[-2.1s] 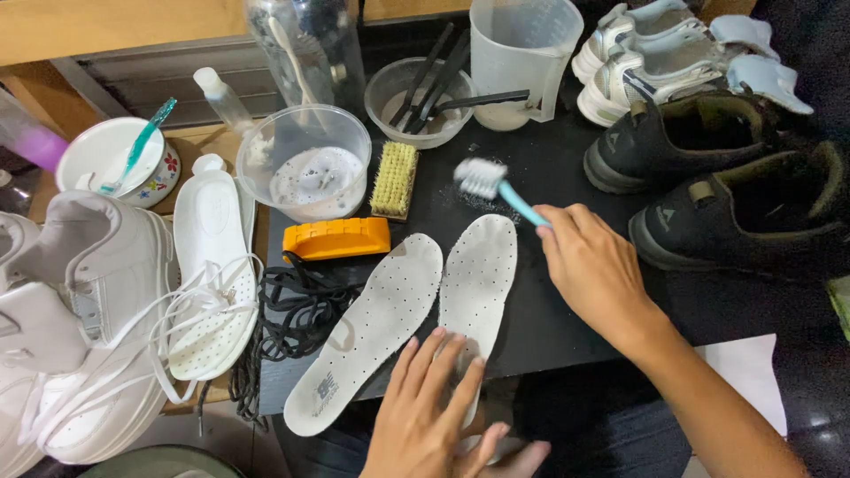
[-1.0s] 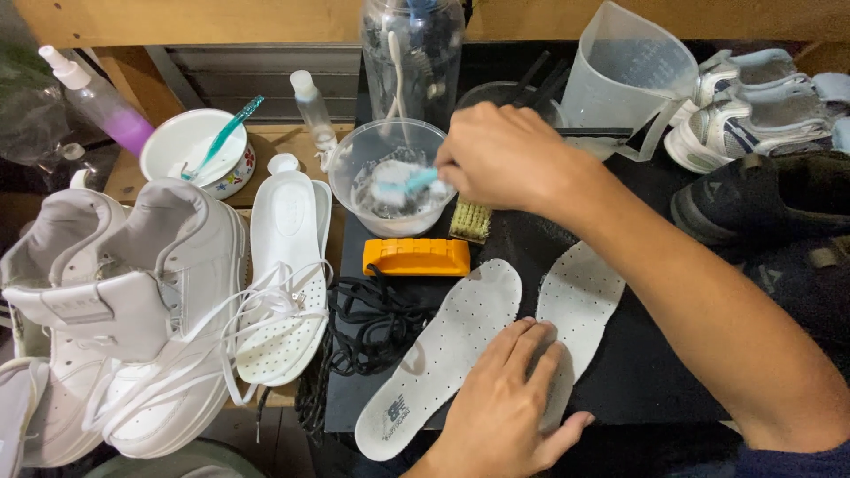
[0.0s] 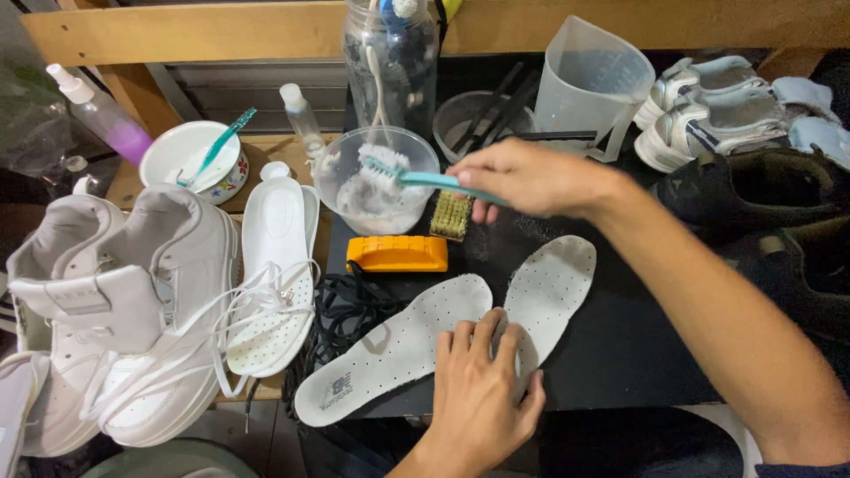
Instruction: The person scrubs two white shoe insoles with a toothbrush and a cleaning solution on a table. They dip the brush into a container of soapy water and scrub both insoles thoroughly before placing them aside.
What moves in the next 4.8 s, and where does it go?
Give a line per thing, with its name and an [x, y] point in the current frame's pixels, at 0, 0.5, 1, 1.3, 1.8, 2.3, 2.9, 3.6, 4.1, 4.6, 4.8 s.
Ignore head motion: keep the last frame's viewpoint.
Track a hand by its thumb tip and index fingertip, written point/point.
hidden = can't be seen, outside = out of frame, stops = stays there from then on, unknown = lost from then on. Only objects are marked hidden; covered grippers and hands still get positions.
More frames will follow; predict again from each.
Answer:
light blue scrub brush: [438, 181] [529, 214] [598, 305] [581, 340] [588, 345] [604, 330] [601, 316] [594, 310] [601, 299] [607, 272] [591, 300]
white perforated insole: [534, 321] [518, 319] [524, 304] [525, 309] [526, 311] [522, 317] [520, 316] [521, 319] stops
left hand: [536, 377]/[517, 332] [533, 371]/[507, 328] [519, 371]/[485, 331] [514, 384]/[491, 346] [513, 386]/[495, 348] [514, 384]/[492, 352] [511, 383]/[490, 353] [511, 385]/[491, 354] [514, 389]/[493, 356] stops
right hand: [467, 177]/[449, 190] [552, 214]/[525, 226] [582, 308]/[581, 292] [564, 349]/[557, 328] [565, 348]/[571, 342] [584, 330]/[592, 323] [576, 315]/[585, 305] [567, 315]/[572, 298] [582, 301]/[582, 279] [590, 266]/[599, 251] [570, 305]/[572, 276]

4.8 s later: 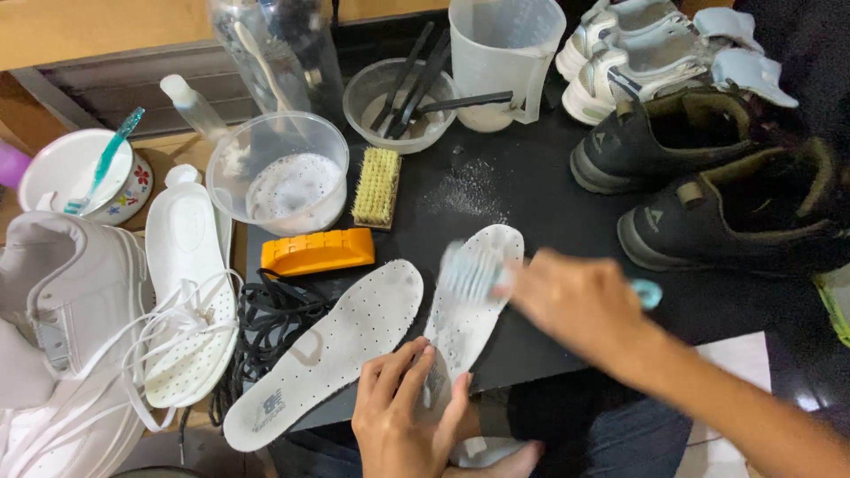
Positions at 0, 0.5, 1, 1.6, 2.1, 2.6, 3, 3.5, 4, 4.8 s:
light blue scrub brush: [529, 281] [510, 311] [516, 289] [336, 144] [329, 122] [474, 227] [537, 277] [543, 249] [533, 256] [533, 266]
white perforated insole: [464, 315] [465, 318] [467, 317] [467, 325] [464, 324] [462, 321] [466, 311] [466, 312] [469, 314] [481, 321]
left hand: [460, 388]/[435, 361] [461, 389]/[438, 359] [463, 386]/[440, 356] [474, 381]/[444, 361] [475, 379]/[443, 362] [466, 384]/[424, 344] [470, 378]/[432, 344] [469, 379]/[433, 347] [513, 403]/[437, 343] [484, 390]/[449, 350]
right hand: [509, 289]/[508, 259] [499, 321]/[495, 316] [496, 301]/[495, 268] [328, 145]/[331, 141] [331, 121]/[328, 119] [481, 215]/[463, 230] [511, 283]/[527, 278] [519, 249]/[535, 243] [508, 262]/[522, 250] [527, 275]/[502, 280]

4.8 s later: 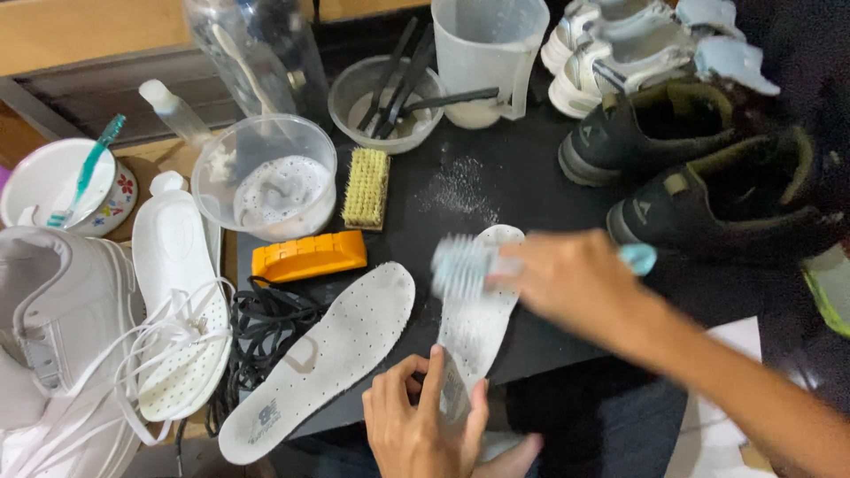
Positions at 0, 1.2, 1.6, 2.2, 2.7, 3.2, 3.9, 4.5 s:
light blue scrub brush: [525, 266] [523, 283] [538, 288] [558, 325] [572, 257] [591, 266] [575, 251] [550, 294]
left hand: [478, 391]/[443, 352] [519, 419]/[442, 355] [532, 435]/[440, 359] [475, 401]/[437, 362] [500, 374]/[475, 332] [489, 372]/[476, 338] [491, 370]/[475, 337] [500, 365]/[471, 333]
right hand: [520, 275]/[494, 281] [519, 293]/[500, 294] [514, 293]/[528, 281] [537, 339]/[545, 327] [544, 253]/[569, 247] [571, 270]/[594, 266] [560, 258]/[559, 232] [547, 297]/[534, 274]

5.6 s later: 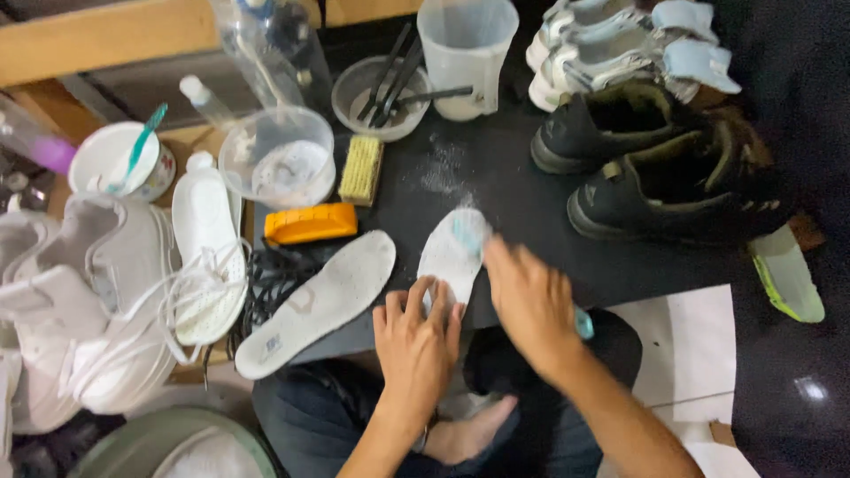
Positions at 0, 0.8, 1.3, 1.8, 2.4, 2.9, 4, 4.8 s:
light blue scrub brush: [511, 268] [525, 293] [519, 232] [489, 239] [500, 215] [483, 216] [488, 226] [457, 260]
white perforated insole: [446, 275] [450, 274] [451, 262] [436, 275] [433, 267] [432, 255] [434, 254] [437, 250]
left hand: [455, 308]/[442, 284] [457, 310]/[444, 286] [456, 309]/[445, 285] [449, 313]/[433, 287] [444, 315]/[410, 280] [426, 313]/[409, 288] stops
right hand: [492, 259]/[498, 254] [506, 287]/[511, 286] [505, 232]/[513, 233] [475, 237]/[480, 236] [485, 215]/[493, 211] [475, 217]/[476, 217] [489, 232]/[479, 224] [440, 267]/[439, 250]

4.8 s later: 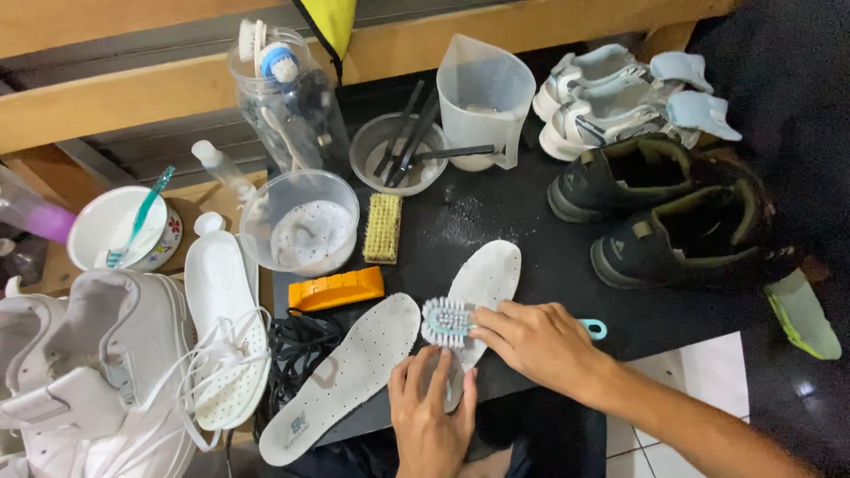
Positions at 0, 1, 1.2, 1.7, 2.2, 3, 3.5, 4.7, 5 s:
light blue scrub brush: [498, 325] [539, 265] [538, 313] [554, 308] [550, 307] [542, 294] [534, 324] [539, 325] [526, 277]
white perforated insole: [474, 313] [470, 324] [470, 325] [472, 328] [458, 332] [463, 323] [463, 330] [462, 335] [463, 327]
left hand: [470, 379]/[450, 355] [469, 381]/[450, 357] [468, 384]/[450, 362] [463, 390]/[450, 368] [490, 392]/[461, 358] [485, 360]/[468, 332] [488, 361]/[474, 334] [487, 367]/[471, 337] [484, 379]/[455, 337]
right hand: [481, 333]/[478, 315] [526, 265]/[534, 260] [514, 318]/[521, 311] [534, 313]/[536, 299] [533, 310]/[535, 300] [522, 287]/[530, 290] [511, 320]/[516, 311] [514, 318]/[524, 311] [510, 279]/[513, 262]

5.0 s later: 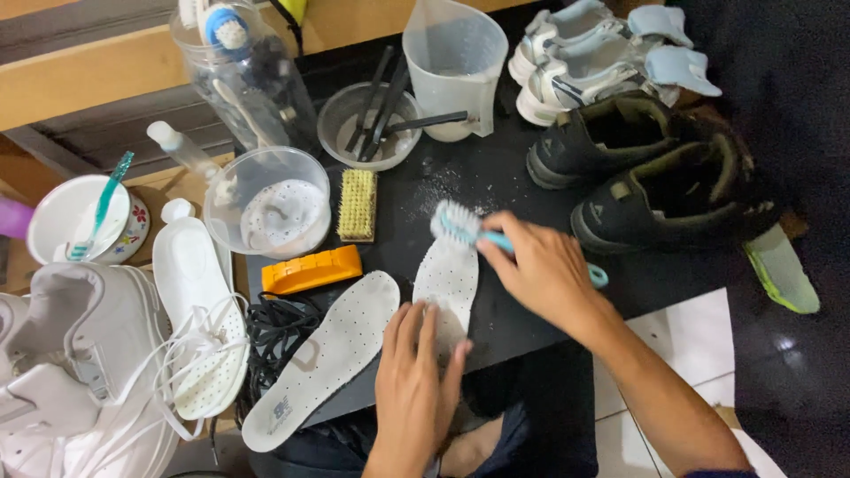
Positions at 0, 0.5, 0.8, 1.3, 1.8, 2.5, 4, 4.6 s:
light blue scrub brush: [505, 243] [516, 258] [504, 314] [526, 251] [475, 324] [474, 310] [540, 254] [535, 310]
white perforated insole: [444, 299] [444, 315] [445, 316] [446, 317] [449, 316] [447, 318] [450, 316] [482, 306]
left hand: [467, 349]/[435, 309] [451, 386]/[425, 362] [451, 391]/[424, 363] [452, 391]/[427, 366] [452, 388]/[427, 370] [453, 390]/[427, 368] [452, 393]/[426, 371] [466, 407]/[457, 392]
right hand: [488, 246]/[491, 229] [503, 258]/[501, 244] [489, 323]/[481, 306] [506, 253]/[514, 243] [461, 336]/[459, 319] [455, 320]/[468, 309] [523, 252]/[531, 250] [516, 329]/[514, 305]

